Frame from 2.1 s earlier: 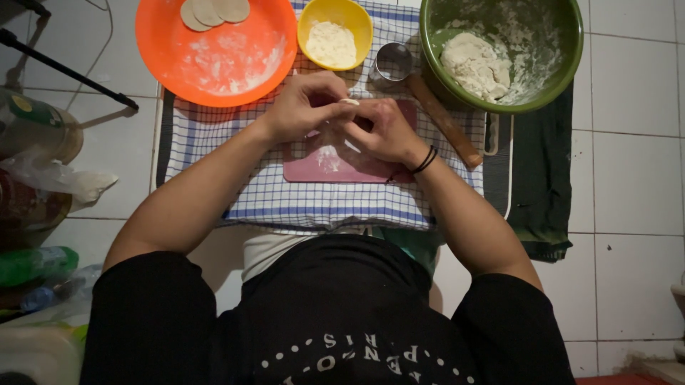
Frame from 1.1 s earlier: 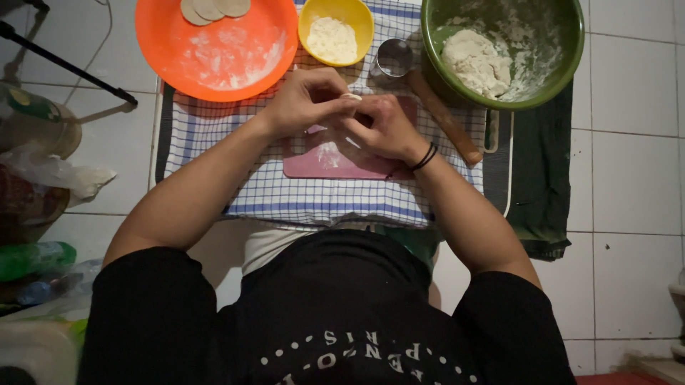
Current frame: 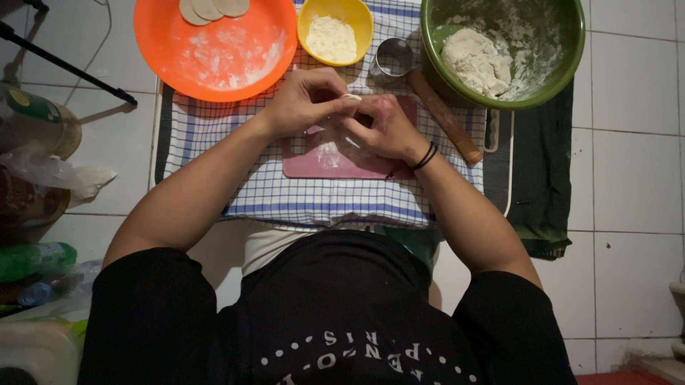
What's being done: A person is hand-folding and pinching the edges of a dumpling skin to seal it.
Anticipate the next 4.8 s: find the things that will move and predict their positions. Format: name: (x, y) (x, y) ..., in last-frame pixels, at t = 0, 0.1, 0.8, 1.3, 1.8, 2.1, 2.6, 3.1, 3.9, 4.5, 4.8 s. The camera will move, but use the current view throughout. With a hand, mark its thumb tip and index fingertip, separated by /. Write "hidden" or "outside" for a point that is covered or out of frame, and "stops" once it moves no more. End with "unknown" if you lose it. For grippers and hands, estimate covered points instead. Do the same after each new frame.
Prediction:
left hand: (351, 107)/(350, 104) (350, 108)/(350, 104) (351, 108)/(350, 105) (351, 104)/(354, 96) (343, 93)/(345, 89) (348, 95)/(346, 95) (348, 106)/(356, 92) (354, 109)/(354, 97) (355, 122)/(358, 95) (348, 103)/(353, 92) (357, 105)/(357, 95)
right hand: (346, 123)/(343, 118) (346, 123)/(344, 119) (347, 124)/(345, 119) (342, 118)/(352, 130) (346, 120)/(344, 100) (345, 125)/(344, 101) (354, 105)/(355, 108) (351, 99)/(360, 124) (347, 99)/(368, 126) (358, 107)/(353, 114) (342, 111)/(358, 128)

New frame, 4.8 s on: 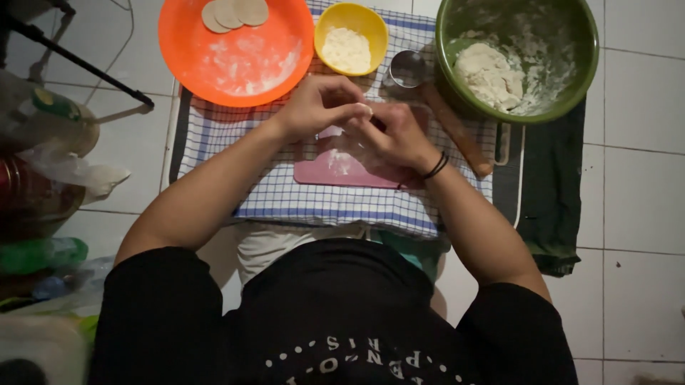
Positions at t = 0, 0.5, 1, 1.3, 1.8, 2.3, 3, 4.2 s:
left hand: (368, 112)/(368, 103) (368, 109)/(370, 102) (369, 109)/(368, 105) (367, 108)/(371, 101) (366, 99)/(368, 97) (364, 114)/(357, 113) (362, 115)/(359, 111) (362, 107)/(368, 93)
right hand: (353, 117)/(369, 135) (355, 119)/(375, 138) (351, 124)/(368, 138) (359, 121)/(372, 137) (352, 124)/(369, 130) (363, 128)/(358, 126) (362, 127)/(364, 133) (368, 114)/(368, 134)

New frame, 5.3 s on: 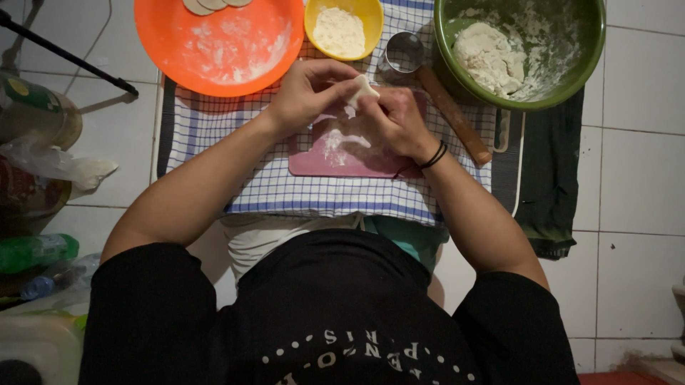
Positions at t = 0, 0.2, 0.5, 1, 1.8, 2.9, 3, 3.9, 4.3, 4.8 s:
left hand: (353, 89)/(361, 80) (355, 91)/(362, 84) (355, 91)/(363, 83) (353, 85)/(358, 83) (353, 83)/(354, 81) (355, 96)/(347, 93) (353, 94)/(348, 92) (357, 88)/(357, 89) (351, 82)/(353, 86) (358, 95)/(357, 91)
right hand: (361, 102)/(361, 117) (361, 95)/(362, 115) (364, 92)/(362, 114) (363, 90)/(361, 108) (356, 101)/(352, 98) (351, 113)/(347, 105) (353, 113)/(352, 112) (353, 105)/(350, 110) (353, 107)/(352, 106) (355, 102)/(349, 96)

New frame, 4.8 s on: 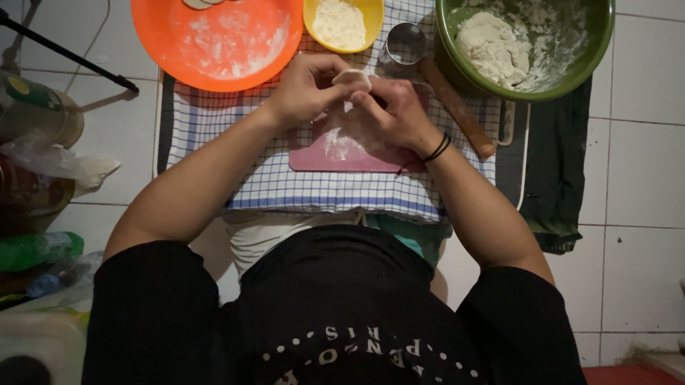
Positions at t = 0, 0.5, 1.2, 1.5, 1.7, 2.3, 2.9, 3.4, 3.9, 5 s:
small white dumpling skin: (353, 81) (356, 82) (354, 88) (354, 89) (355, 98) (357, 91) (360, 81) (361, 90) (357, 92) (354, 89)
left hand: (359, 92)/(358, 88) (353, 81)/(352, 80) (352, 75)/(353, 83) (350, 73)/(359, 72) (356, 89)/(356, 87) (355, 87)/(358, 71) (352, 76)/(356, 59) (357, 88)/(357, 76) (354, 84)/(354, 80) (352, 77)/(354, 73)
right hand: (356, 99)/(349, 92) (357, 93)/(361, 109) (355, 98)/(357, 107) (354, 98)/(345, 96) (352, 104)/(350, 108) (358, 101)/(355, 103) (359, 97)/(357, 104) (355, 104)/(355, 105) (354, 105)/(355, 108) (353, 95)/(349, 101)

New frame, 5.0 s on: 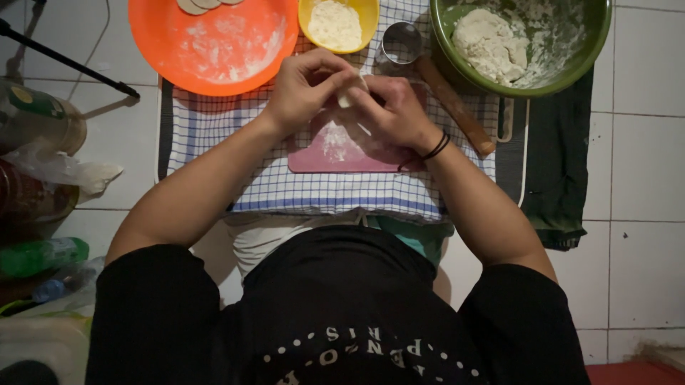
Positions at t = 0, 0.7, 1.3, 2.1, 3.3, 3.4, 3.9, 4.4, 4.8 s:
left hand: (349, 78)/(352, 75) (352, 89)/(359, 84) (350, 75)/(356, 68) (352, 84)/(357, 79) (361, 90)/(365, 80) (361, 88)/(357, 90) (368, 109)/(367, 92) (369, 95)/(367, 83) (363, 84)/(362, 83)
right hand: (351, 96)/(347, 102) (352, 105)/(354, 107) (359, 99)/(355, 103) (358, 100)/(355, 100) (356, 103)/(369, 112) (356, 103)/(375, 116) (356, 110)/(369, 120) (349, 105)/(364, 119) (353, 101)/(370, 118)

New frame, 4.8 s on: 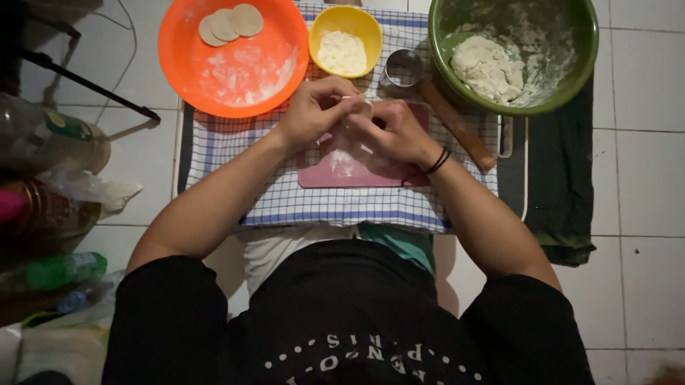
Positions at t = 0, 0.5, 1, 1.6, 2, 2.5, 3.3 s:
small white dumpling skin: (360, 109) (361, 108) (361, 110) (363, 115) (368, 112) (355, 115) (375, 131)
left hand: (361, 105)/(360, 104) (357, 95)/(355, 98) (360, 100)/(357, 113) (364, 127)/(351, 129) (364, 118)/(362, 124) (357, 98)/(359, 103) (369, 131)/(369, 117)
right hand: (351, 120)/(368, 136) (360, 114)/(376, 136) (362, 102)/(377, 130) (368, 103)/(374, 126) (373, 95)/(385, 124) (357, 111)/(374, 135) (402, 87)/(393, 79)

